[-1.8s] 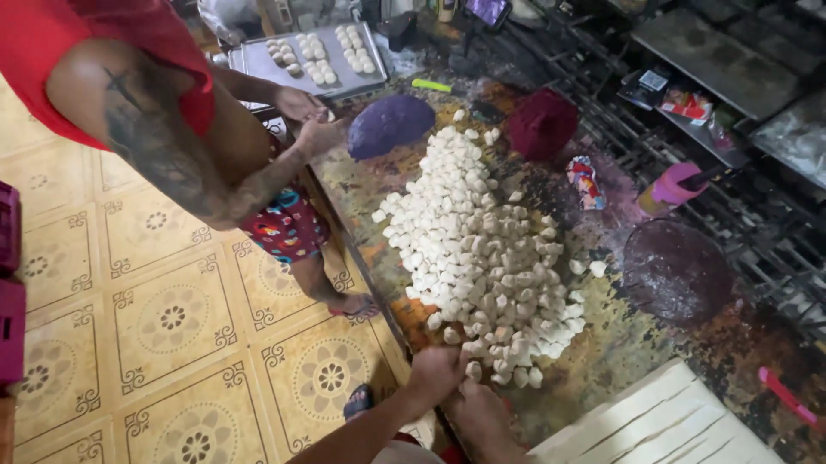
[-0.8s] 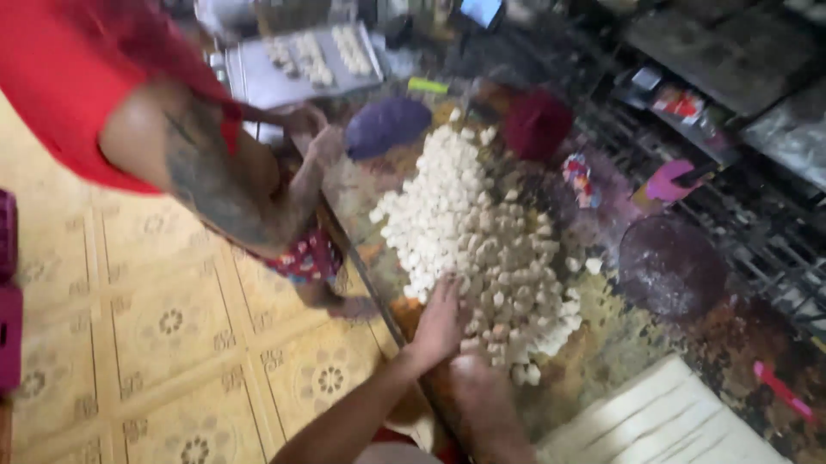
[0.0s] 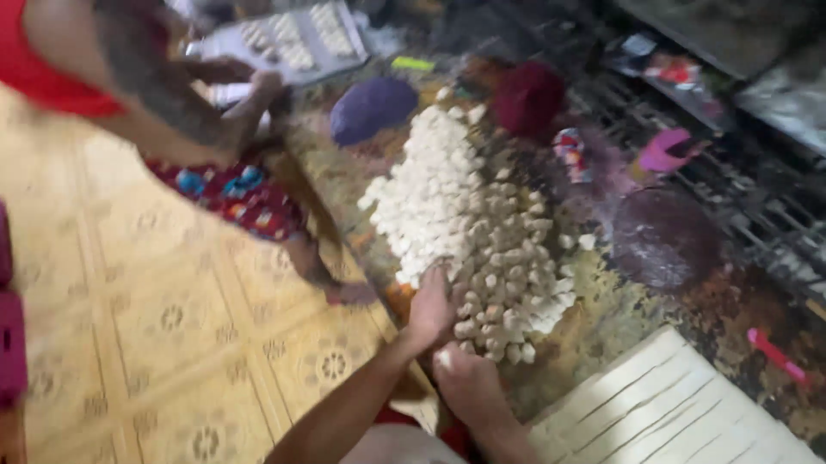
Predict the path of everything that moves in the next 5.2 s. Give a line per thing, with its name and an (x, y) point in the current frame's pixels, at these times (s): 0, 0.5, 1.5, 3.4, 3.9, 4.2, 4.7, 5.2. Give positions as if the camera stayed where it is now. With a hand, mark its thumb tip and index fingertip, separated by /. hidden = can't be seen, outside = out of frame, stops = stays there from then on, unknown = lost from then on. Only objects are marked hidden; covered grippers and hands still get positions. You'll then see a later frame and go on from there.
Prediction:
short dough strip: (445, 358) (472, 415) hidden hidden hidden hidden hidden hidden
long dough strip: (598, 382) (598, 382) (598, 382) (434, 376) (512, 436) (540, 436) (587, 463) (564, 451)
left hand: (461, 286)/(448, 275) (483, 372)/(478, 391) (489, 390)/(481, 393) unknown
right hand: (443, 353)/(449, 356) (463, 408)/(472, 383) (481, 404)/(503, 402) (498, 380)/(499, 357) unknown

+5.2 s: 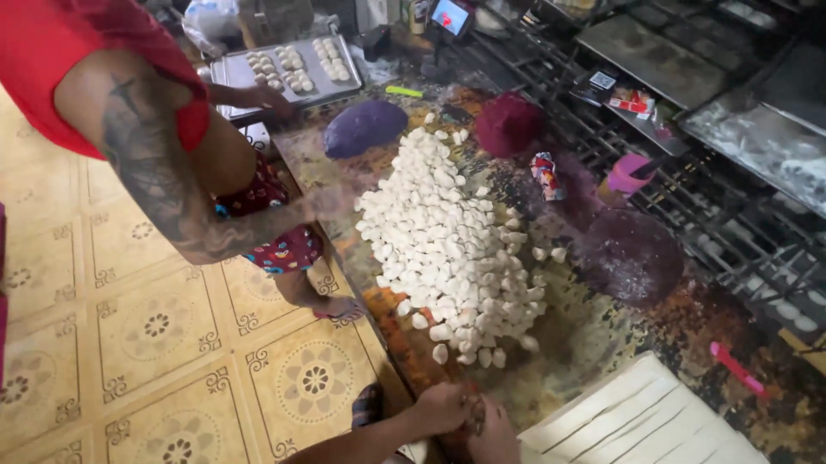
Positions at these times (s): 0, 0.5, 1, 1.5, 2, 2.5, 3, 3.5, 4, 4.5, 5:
long dough strip: (523, 451) (521, 436) (521, 444) (522, 445) (523, 446) (494, 399) (497, 424) (499, 450) (486, 401) (494, 427) (501, 453)
left hand: (470, 401)/(472, 409) (496, 325)/(493, 324) (488, 378)/(468, 398) (482, 404)/(489, 400) (503, 334)/(499, 321) (494, 363)/(481, 380) (488, 408)/(485, 411) (487, 374)/(487, 355) (495, 344)/(479, 364) (487, 393)/(478, 405) (496, 376)/(500, 381)
right hand: (466, 424)/(477, 391) (477, 395)/(486, 396) (473, 416)/(482, 401) (488, 407)/(503, 392) (483, 398)/(491, 400) (487, 407)/(493, 408) (482, 422)/(498, 401) (484, 391)/(497, 369) (479, 407)/(483, 410) (469, 415)/(484, 395) (511, 388)/(501, 380)

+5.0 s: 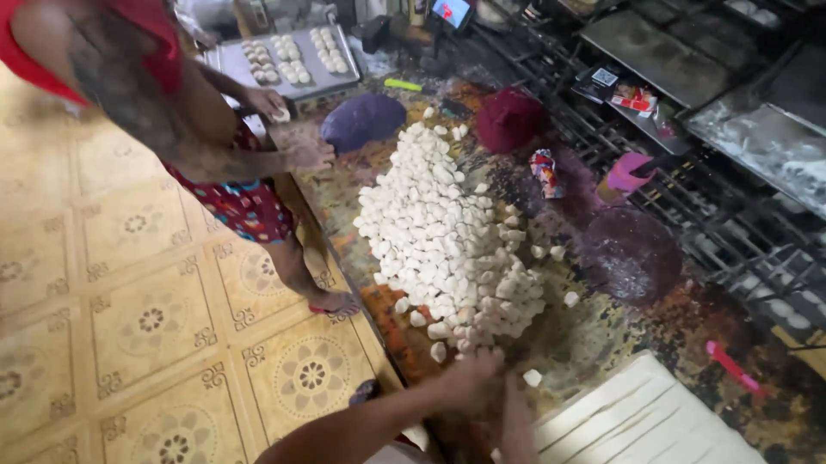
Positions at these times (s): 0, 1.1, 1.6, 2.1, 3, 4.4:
long dough strip: (498, 454) (490, 402) (494, 430) (498, 457) hidden hidden
left hand: (494, 377)/(498, 381) (495, 365)/(480, 381) (495, 385)/(483, 395) (494, 375)/(513, 336) (500, 390)/(481, 401) (495, 400)/(498, 402)
right hand: (508, 388)/(498, 379) (483, 408)/(489, 414) (479, 414)/(494, 393) (496, 400)/(503, 390) (488, 419)/(501, 395) (491, 417)/(497, 388)

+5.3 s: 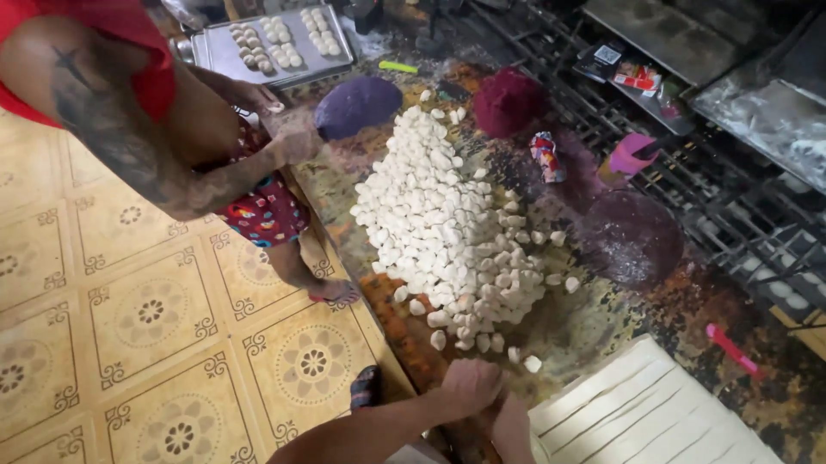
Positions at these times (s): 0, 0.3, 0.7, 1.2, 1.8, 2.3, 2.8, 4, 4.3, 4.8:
long dough strip: hidden (499, 449) (500, 448) (502, 448) (503, 439) (497, 441) hidden (498, 395) (514, 395) hidden
left hand: (506, 375)/(485, 386) (512, 332)/(502, 309) (504, 390)/(488, 395) (506, 373)/(514, 359) (519, 323)/(512, 301) (509, 376)/(490, 386) (498, 391)/(503, 390) (510, 373)/(489, 385) (520, 353)/(514, 319) (506, 378)/(479, 399)
right hand: (479, 402)/(492, 388) (498, 390)/(506, 390) (487, 409)/(498, 393) (477, 409)/(501, 367) (503, 386)/(506, 380) (493, 411)/(495, 406) (486, 415)/(507, 378) (474, 413)/(492, 416) (484, 409)/(505, 373) (473, 410)/(487, 408)

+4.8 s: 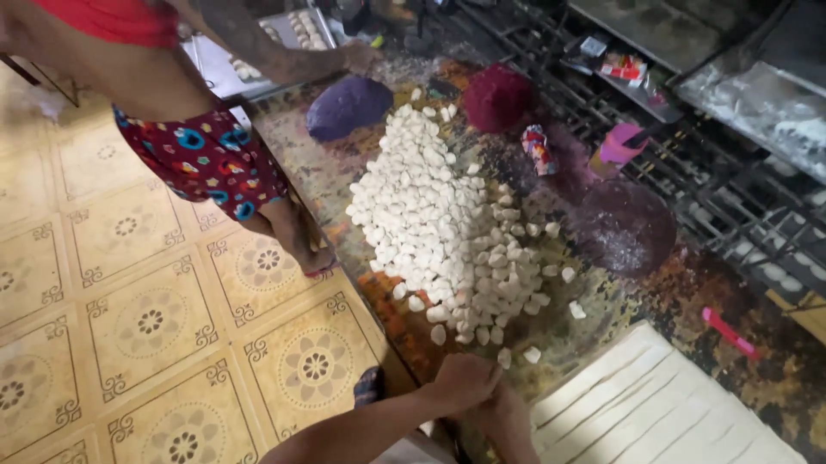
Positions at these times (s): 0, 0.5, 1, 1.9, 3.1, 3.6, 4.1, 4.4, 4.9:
long dough strip: (587, 369) (587, 369) (587, 369) (587, 369) (497, 358) (496, 433) (507, 441) (513, 446) (517, 431)
left hand: (503, 366)/(478, 388) (483, 387)/(491, 383) (499, 366)/(475, 387) (562, 366)/(566, 366) (440, 367)/(442, 348) (460, 410)/(468, 395) (535, 422)/(511, 446) (521, 404)/(507, 420) (514, 449)/(496, 454)
right hand: (474, 400)/(487, 397) (460, 409)/(479, 378) (476, 407)/(485, 399) (520, 429)/(520, 427) (541, 388)/(537, 392) (510, 433)/(519, 413) (500, 440)/(522, 412) (503, 438)/(509, 420) (498, 458)/(510, 427)

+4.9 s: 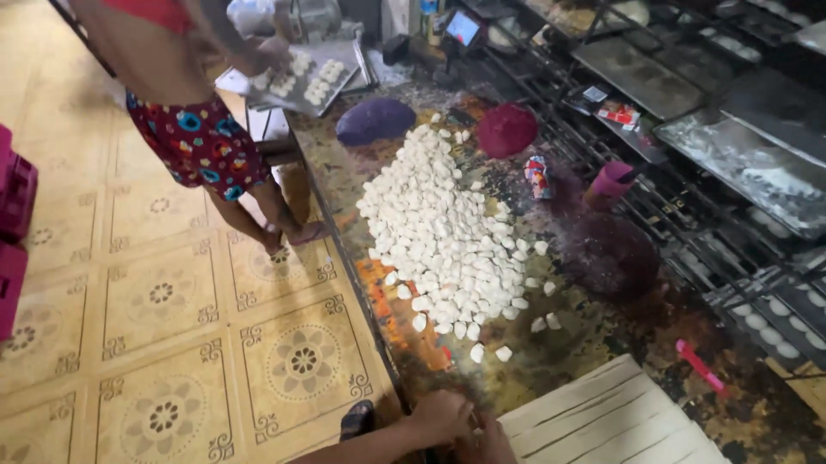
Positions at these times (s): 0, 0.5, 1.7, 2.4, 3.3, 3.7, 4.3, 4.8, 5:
long dough strip: (480, 413) (486, 407) outside (477, 448) (477, 416) (471, 453) (482, 446) stops
left hand: (472, 421)/(456, 424) (498, 348)/(491, 314) (491, 391)/(469, 407) (498, 393)/(474, 413) (496, 352)/(489, 367) (483, 413)/(470, 421) (486, 418)/(491, 414) (506, 333)/(497, 323) (484, 413)/(484, 411)
right hand: (460, 441)/(476, 416) (472, 416)/(480, 401) (480, 421)/(491, 395) (484, 425)/(490, 413) (468, 411)/(479, 426) (479, 439)/(491, 414) (493, 429)/(497, 404) (481, 404)/(489, 412) (490, 418)/(493, 398)

